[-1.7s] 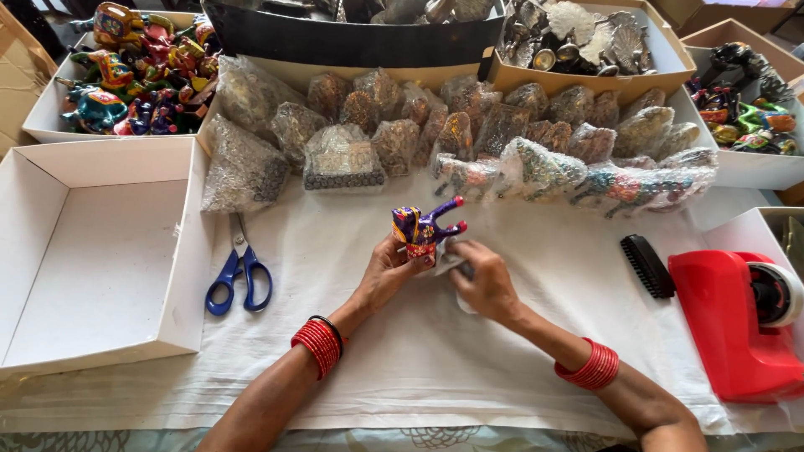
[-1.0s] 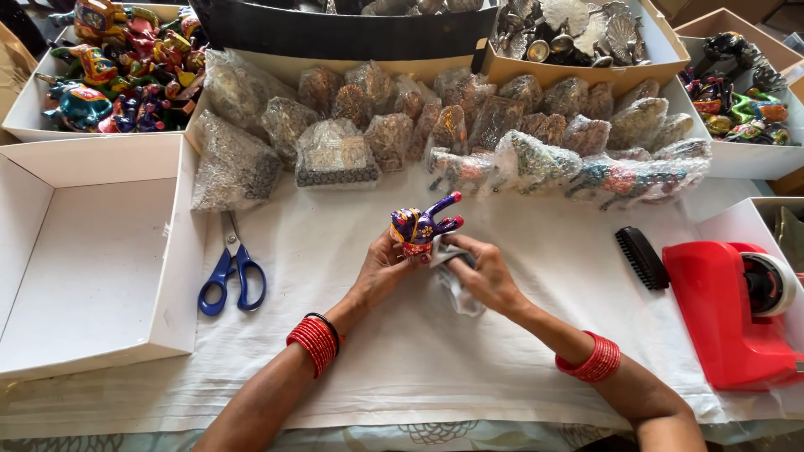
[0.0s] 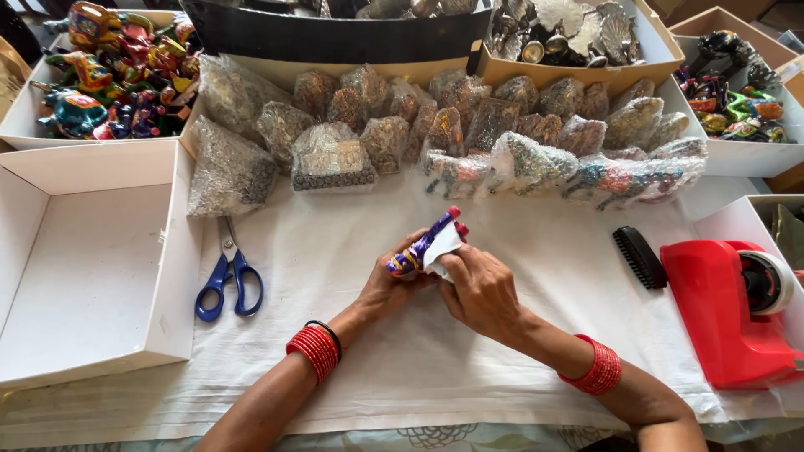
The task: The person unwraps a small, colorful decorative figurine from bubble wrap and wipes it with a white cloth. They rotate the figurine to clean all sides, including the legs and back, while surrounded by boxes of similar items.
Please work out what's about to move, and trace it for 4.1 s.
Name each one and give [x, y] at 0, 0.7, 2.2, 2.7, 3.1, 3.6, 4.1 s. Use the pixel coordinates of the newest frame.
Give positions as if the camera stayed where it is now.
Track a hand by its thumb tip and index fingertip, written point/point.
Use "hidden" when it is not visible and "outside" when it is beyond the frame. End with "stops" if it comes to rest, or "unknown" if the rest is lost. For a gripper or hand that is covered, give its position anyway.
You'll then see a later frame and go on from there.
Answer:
purple painted animal figurine: [421, 249] [404, 236] [415, 279] [439, 267] [435, 257] [420, 260] [404, 257]
small white wiping cloth: [442, 249] [427, 243] [436, 231] [454, 236] [474, 237] [436, 281] [481, 233]
left hand: [438, 281]/[434, 233] [418, 263]/[417, 236] [391, 242]/[432, 257] [445, 286]/[448, 259] [427, 257]/[433, 242] [407, 243]/[422, 243] [380, 245]/[422, 249]
right hand: [443, 279]/[441, 257] [441, 265]/[427, 247] [445, 263]/[420, 248] [462, 246]/[449, 207] [480, 244]/[467, 207] [431, 281]/[429, 233] [458, 260]/[453, 232]

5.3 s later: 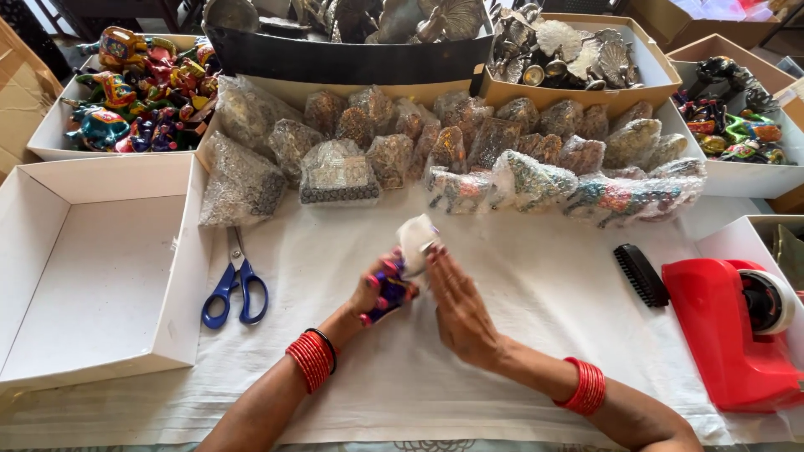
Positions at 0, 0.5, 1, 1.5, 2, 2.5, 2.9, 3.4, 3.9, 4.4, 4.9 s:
purple painted animal figurine: [389, 290] [400, 299] [404, 294] [400, 292] [379, 268] [409, 284] [395, 272] [404, 280] [399, 268] [413, 272] [399, 255]
small white wiping cloth: [418, 245] [432, 247] [439, 263] [415, 272] [411, 281] [409, 292] [409, 295] [412, 298] [419, 304] [419, 329] [442, 290]
left hand: [363, 267]/[394, 256] [410, 268]/[432, 254] [411, 268]/[426, 270] [398, 268]/[421, 259] [360, 244]/[395, 245] [411, 263]/[431, 268] [378, 251]/[417, 259] [406, 262]/[426, 260] [387, 248]/[414, 258] [404, 250]/[413, 256] [383, 242]/[400, 238]
right hand: [441, 303]/[419, 266] [443, 292]/[425, 266] [465, 283]/[457, 234] [439, 299]/[422, 267] [437, 304]/[415, 278] [427, 311]/[410, 273] [423, 311]/[403, 280] [428, 311]/[405, 286] [440, 296]/[416, 275] [429, 313]/[406, 287] [451, 270]/[443, 258]

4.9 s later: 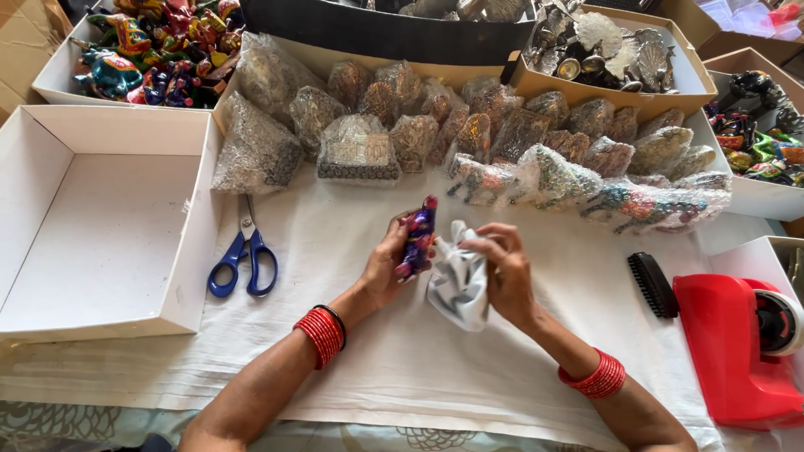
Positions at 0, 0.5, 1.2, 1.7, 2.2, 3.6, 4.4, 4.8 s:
purple painted animal figurine: [417, 239] [423, 225] [406, 222] [424, 235] [434, 246] [415, 229] stops
small white wiping cloth: [459, 279] [446, 304] [430, 284] [451, 306] [459, 301] [469, 266] [455, 268] [456, 264]
left hand: [403, 223]/[420, 221] [424, 242]/[418, 217] [416, 233]/[417, 227] [439, 256]/[431, 225] [450, 274]/[441, 240] [415, 228]/[424, 220] stops
right hand: [470, 259]/[463, 247] [446, 282]/[440, 271] [423, 301]/[425, 260] [457, 271]/[454, 246] [458, 271]/[460, 255] [456, 269]/[444, 257] [456, 266]/[447, 252] [454, 272]/[447, 262]

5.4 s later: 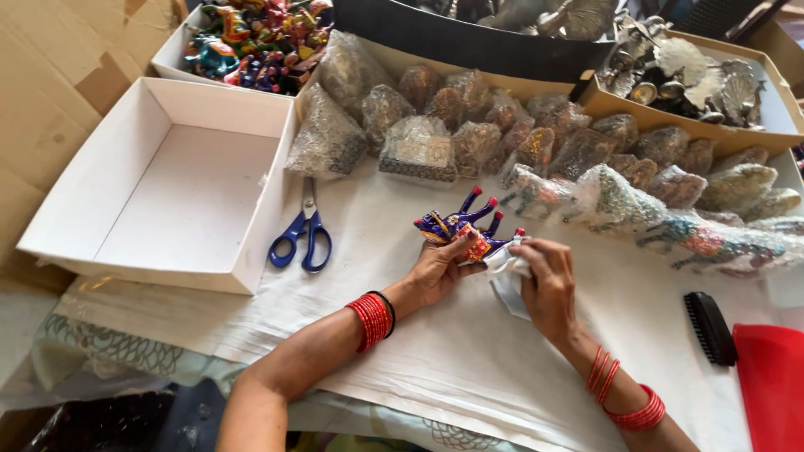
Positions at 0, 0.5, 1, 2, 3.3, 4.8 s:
purple painted animal figurine: [464, 232] [469, 231] [489, 237] [493, 240] [471, 238] [471, 238]
small white wiping cloth: [507, 272] [519, 272] [525, 279] [519, 286] [500, 294] [508, 272]
left hand: [471, 233]/[476, 229] [473, 234]/[478, 229] [483, 255]/[489, 236] [482, 252]/[480, 215] [478, 235]/[495, 230] [465, 234]/[493, 239]
right hand: [522, 267]/[515, 246] [534, 255]/[530, 243] [529, 263]/[536, 243] [518, 275]/[514, 261] [491, 294]/[482, 275] [511, 289]/[480, 259]

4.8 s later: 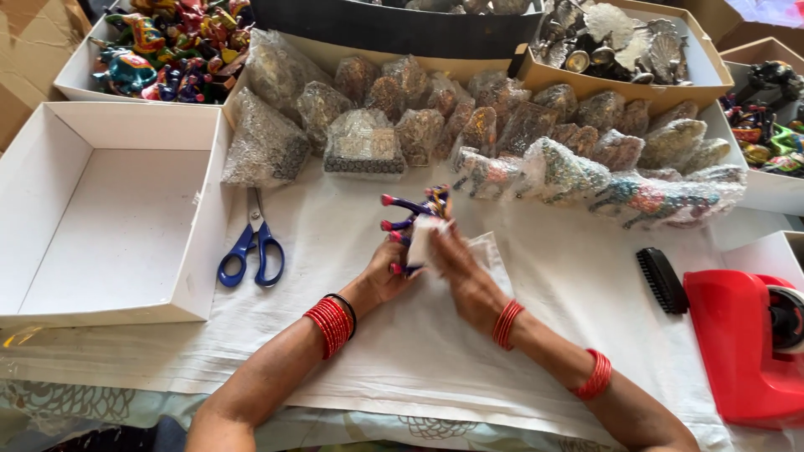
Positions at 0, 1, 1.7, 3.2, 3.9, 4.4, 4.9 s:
purple painted animal figurine: [415, 226] [422, 228] [415, 225] [448, 259] [449, 246] [430, 234] [436, 237]
small white wiping cloth: [455, 254] [477, 263] [465, 275] [495, 261] [495, 278] [456, 231] [488, 276]
left hand: [408, 223]/[437, 223] [406, 234]/[432, 236] [411, 219]/[431, 212] [423, 227]/[467, 231] [450, 258]/[464, 229] [416, 229]/[436, 205] [423, 245]/[440, 223]
right hand: [461, 270]/[426, 246] [462, 272]/[433, 243] [436, 300]/[407, 278] [455, 270]/[445, 243] [463, 290]/[439, 267] [468, 269]/[452, 231] [462, 281]/[435, 251]

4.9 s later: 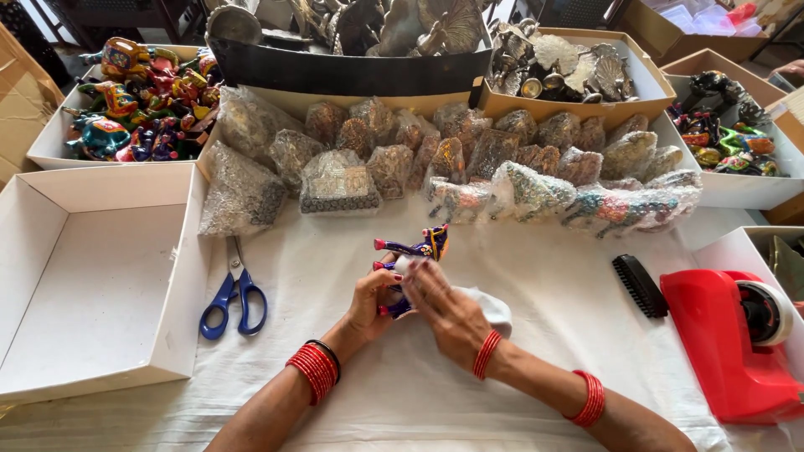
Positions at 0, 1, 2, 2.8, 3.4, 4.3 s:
purple painted animal figurine: [408, 266] [403, 265] [417, 282] [398, 291] [394, 292] [444, 270]
small white wiping cloth: [462, 300] [461, 301] [445, 347] [419, 298] [408, 283] [478, 286]
left hand: [395, 276]/[412, 252] [389, 266]/[409, 250] [384, 267]/[406, 267] [377, 266]/[427, 261] [387, 262]/[420, 262] [429, 253]/[451, 255]
right hand: [438, 308]/[407, 281] [438, 303]/[406, 281] [440, 308]/[420, 267] [424, 290]/[418, 242] [427, 272]/[421, 240] [500, 262]/[510, 224]

